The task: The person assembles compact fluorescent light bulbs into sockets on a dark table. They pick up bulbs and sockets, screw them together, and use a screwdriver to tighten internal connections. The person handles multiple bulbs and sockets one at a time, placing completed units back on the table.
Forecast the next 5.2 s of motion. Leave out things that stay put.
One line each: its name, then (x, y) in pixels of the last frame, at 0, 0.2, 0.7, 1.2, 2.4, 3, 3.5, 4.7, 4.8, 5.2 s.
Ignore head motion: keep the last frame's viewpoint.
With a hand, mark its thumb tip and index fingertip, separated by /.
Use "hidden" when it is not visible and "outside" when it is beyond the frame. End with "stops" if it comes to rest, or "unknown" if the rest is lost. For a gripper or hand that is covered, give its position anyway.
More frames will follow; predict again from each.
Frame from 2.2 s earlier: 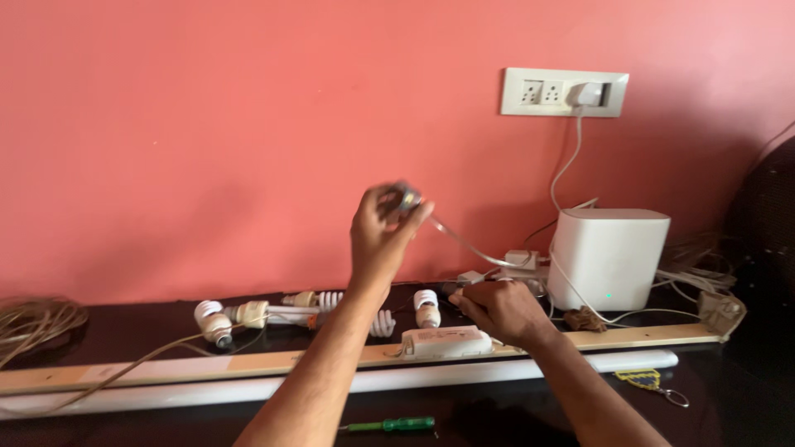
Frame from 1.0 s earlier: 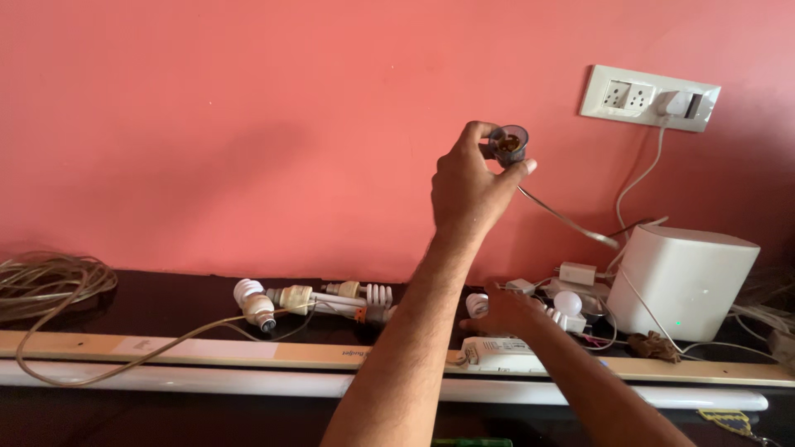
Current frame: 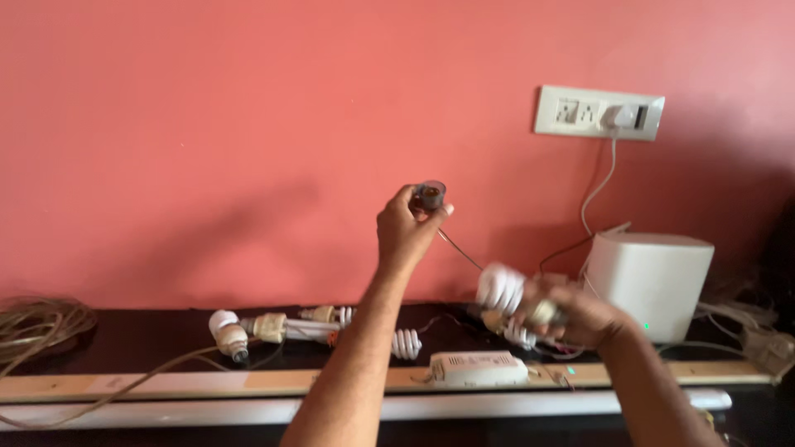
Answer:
grey and orange bulb socket: (429, 196) (431, 199) (483, 231) (487, 244) (489, 241) (486, 246) (487, 251) (489, 252) (487, 250) (477, 250)
white spiral CFL bulb: (515, 297) (569, 239) (599, 233) (568, 237) (556, 249) (550, 257) (549, 254) (549, 250) (548, 250) (536, 248)
left hand: (450, 207)/(429, 196) (451, 211)/(436, 198) (490, 253)/(491, 226) (496, 268)/(494, 236) (495, 255)/(483, 226) (494, 261)/(487, 231) (501, 268)/(494, 244) (526, 260)/(515, 248) (519, 256)/(514, 248) (509, 255)/(503, 247)
right hand: (538, 277)/(518, 296) (595, 229)/(558, 236) (618, 217)/(585, 217) (580, 233)/(552, 222) (537, 253)/(547, 233) (530, 260)/(540, 243) (533, 260)/(538, 238) (535, 264)/(537, 242) (535, 262)/(533, 239) (554, 238)/(560, 211)

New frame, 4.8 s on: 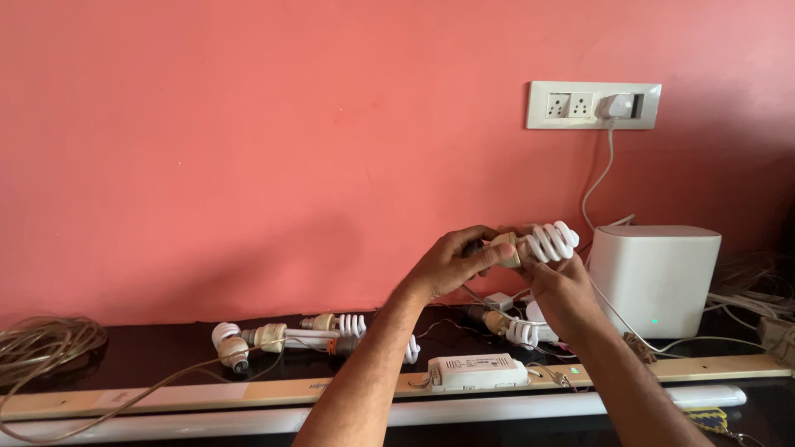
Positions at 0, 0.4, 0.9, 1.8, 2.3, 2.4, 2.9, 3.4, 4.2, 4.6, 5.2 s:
grey and orange bulb socket: (475, 250) (465, 251) (465, 257) (467, 255) (471, 255) (470, 255) (476, 251) (494, 240) (485, 246) (479, 253) (468, 264)
white spiral CFL bulb: (534, 246) (521, 245) (512, 247) (511, 254) (514, 256) (513, 257) (529, 249) (561, 234) (541, 242) (530, 266) (521, 272)
left hand: (502, 254)/(504, 246) (494, 253)/(494, 246) (491, 274)/(477, 249) (483, 266)/(479, 249) (486, 268)/(486, 251) (482, 267)/(483, 251) (495, 264)/(483, 248) (515, 258)/(496, 225) (502, 272)/(487, 246) (498, 270)/(490, 246) (488, 287)/(488, 265)
right hand: (523, 259)/(521, 236) (538, 234)/(545, 207) (495, 265)/(529, 223) (482, 277)/(496, 244) (484, 276)/(498, 250) (485, 275)/(499, 252) (496, 262)/(513, 244) (537, 238)/(538, 232) (513, 257)/(524, 237) (511, 286)/(513, 245) (498, 298)/(506, 253)

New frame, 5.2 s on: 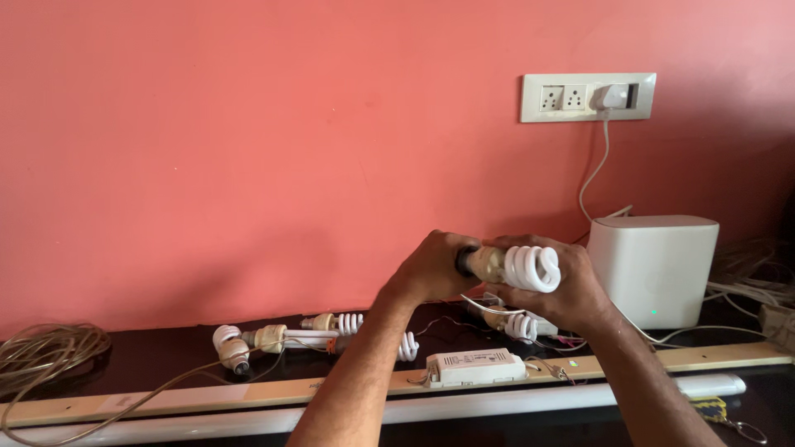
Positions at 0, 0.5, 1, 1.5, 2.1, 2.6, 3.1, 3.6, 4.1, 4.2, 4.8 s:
grey and orange bulb socket: (465, 261) (459, 258) (462, 256) (451, 246) (472, 247) (465, 249) (469, 248) (469, 266) (465, 254) stops
white spiral CFL bulb: (515, 267) (504, 270) (513, 264) (541, 250) (556, 234) (534, 247) (519, 263) (516, 258) (515, 256) (508, 265) (501, 287)
left hand: (484, 284)/(484, 261) (475, 272)/(473, 258) (472, 265)/(465, 259) (472, 246)/(456, 247) (502, 269)/(480, 246) (498, 274)/(484, 256) (496, 273)/(481, 252) (487, 291)/(470, 270) (480, 268)/(478, 250) (479, 263)/(475, 245) (471, 249)/(463, 245)
right hand: (494, 294)/(500, 249) (477, 292)/(492, 246) (485, 287)/(497, 243) (512, 270)/(523, 229) (533, 243)/(539, 225) (504, 268)/(517, 241) (498, 282)/(502, 240) (496, 270)/(499, 246) (490, 270)/(500, 246) (487, 280)/(497, 245) (484, 311)/(481, 257)

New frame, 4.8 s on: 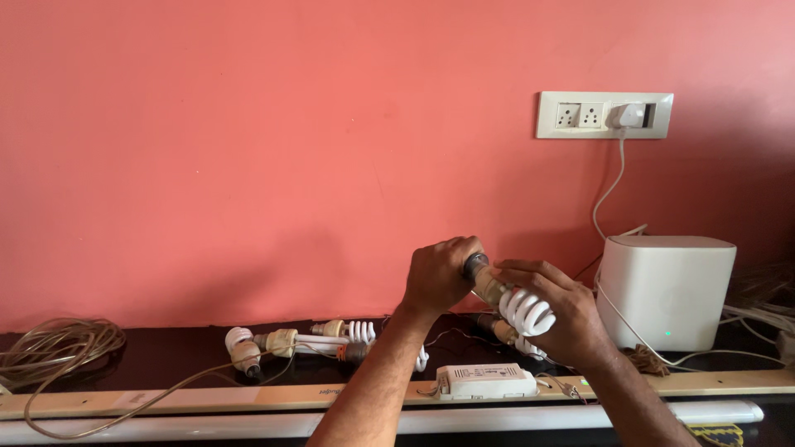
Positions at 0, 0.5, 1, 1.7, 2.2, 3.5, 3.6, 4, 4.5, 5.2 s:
grey and orange bulb socket: (476, 266) (482, 272) (484, 266) (511, 256) (516, 254) (529, 253) (528, 253) (485, 271) (457, 308) (423, 289)
white spiral CFL bulb: (514, 302) (524, 289) (533, 273) (580, 243) (583, 238) (591, 239) (590, 240) (536, 252) (465, 279) (371, 262)
left hand: (484, 262)/(476, 258) (497, 286)/(488, 276) (492, 275)/(488, 266) (508, 283)/(508, 245) (501, 276)/(511, 248) (504, 277)/(513, 243) (502, 277)/(511, 245) (471, 288)/(486, 250) (456, 323)/(446, 285) (407, 271)/(424, 283)
right hand: (496, 325)/(495, 271) (497, 305)/(509, 262) (502, 287)/(522, 263) (558, 246)/(560, 240) (565, 242)/(560, 243) (579, 244)/(572, 246) (578, 243)/(571, 244) (505, 271)/(516, 253) (448, 317)/(470, 288) (442, 321)/(440, 304)

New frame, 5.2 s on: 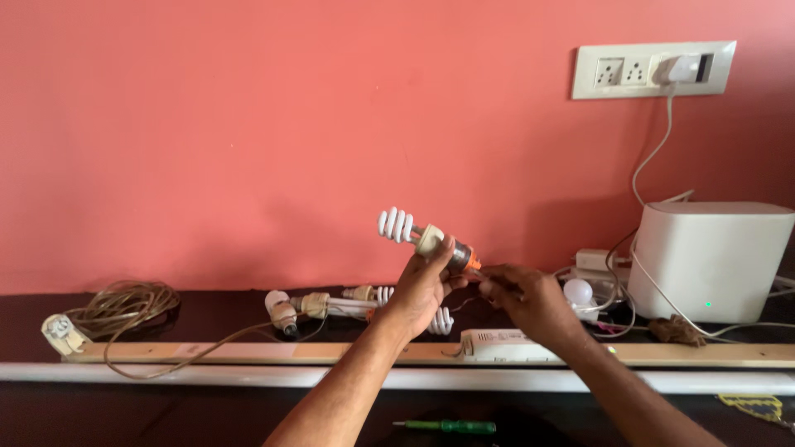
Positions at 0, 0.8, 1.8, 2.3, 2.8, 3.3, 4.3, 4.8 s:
grey and orange bulb socket: (462, 257) (476, 259) (479, 257) (460, 276) (442, 258) (435, 269) (434, 281) (436, 280)
white spiral CFL bulb: (411, 231) (418, 245) (429, 252) (429, 283) (416, 271) (412, 280) hidden hidden
green screwdriver: (448, 426) (448, 426) (448, 426) (448, 426) (448, 426) (509, 255) (491, 276) (491, 274)
left hand: (447, 240)/(463, 251) (460, 252)/(467, 257) (466, 297)/(462, 298) (461, 313)/(439, 278) (452, 280)/(433, 255) (444, 293)/(434, 268) stops
right hand: (481, 289)/(480, 273) (473, 274)/(484, 258) (480, 270)/(490, 252) (463, 289)/(469, 259) (458, 443)/(447, 419) (530, 268)/(520, 262) (520, 279)/(515, 271) (514, 279)/(514, 271)

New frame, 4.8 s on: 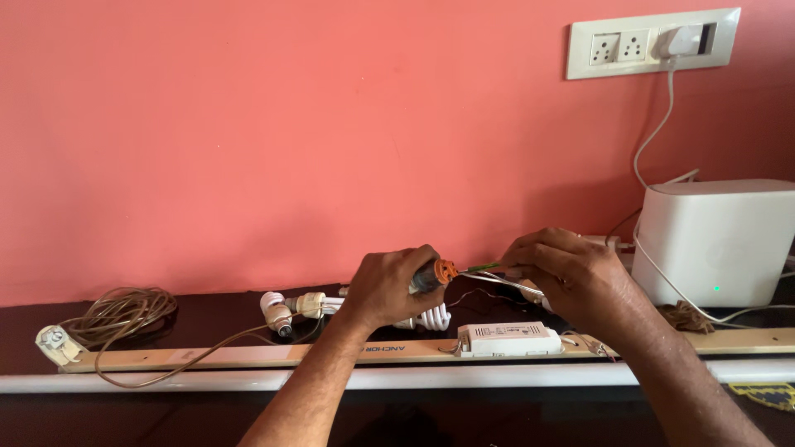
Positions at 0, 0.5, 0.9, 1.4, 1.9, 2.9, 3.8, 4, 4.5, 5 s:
grey and orange bulb socket: (435, 274) (438, 277) (440, 278) (451, 277) (436, 277) (443, 278) (444, 279) (447, 285) (456, 291) (460, 293)
green screwdriver: (487, 267) (489, 269) (494, 270) (548, 247) (530, 253) (509, 274) (503, 266) (503, 263) (509, 269) (515, 274)
left hand: (441, 287)/(432, 265) (446, 295)/(440, 266) (445, 291)/(439, 268) (476, 301)/(462, 277) (447, 292)/(445, 272) (453, 294)/(452, 276) (455, 299)/(452, 282) (454, 303)/(455, 288) (464, 308)/(464, 294) (467, 313)/(466, 298)
right hand: (511, 271)/(511, 263) (517, 275)/(511, 264) (511, 276)/(510, 261) (535, 250)/(540, 250) (527, 265)/(560, 217) (507, 281)/(546, 254) (530, 260)/(546, 253) (518, 269)/(536, 252) (515, 275)/(538, 257) (515, 274)/(544, 253)

